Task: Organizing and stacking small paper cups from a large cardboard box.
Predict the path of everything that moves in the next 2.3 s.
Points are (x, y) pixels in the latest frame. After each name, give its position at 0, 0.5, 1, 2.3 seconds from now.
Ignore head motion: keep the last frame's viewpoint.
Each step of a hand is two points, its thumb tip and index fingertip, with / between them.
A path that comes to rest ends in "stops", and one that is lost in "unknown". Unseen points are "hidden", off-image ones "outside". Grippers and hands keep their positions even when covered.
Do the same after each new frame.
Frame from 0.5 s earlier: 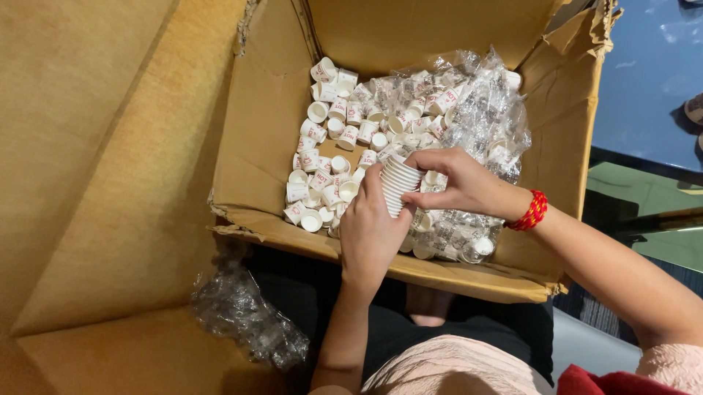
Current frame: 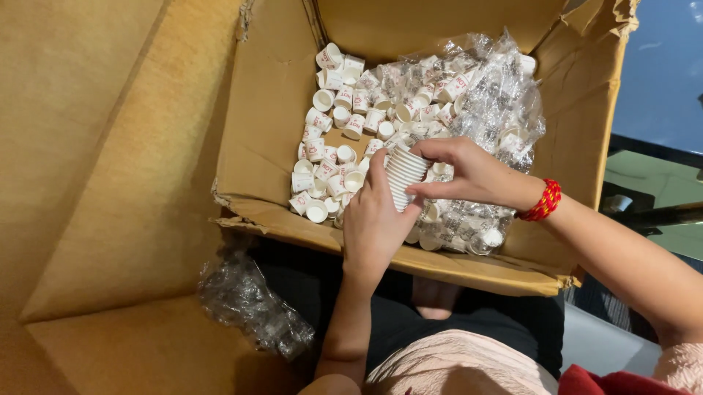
left hand: (420, 198)/(382, 149) (414, 211)/(384, 166) (405, 203)/(385, 167) (379, 183)/(382, 166)
right hand: (413, 194)/(414, 173) (415, 199)/(415, 174) (416, 196)/(414, 172) (404, 205)/(409, 176)

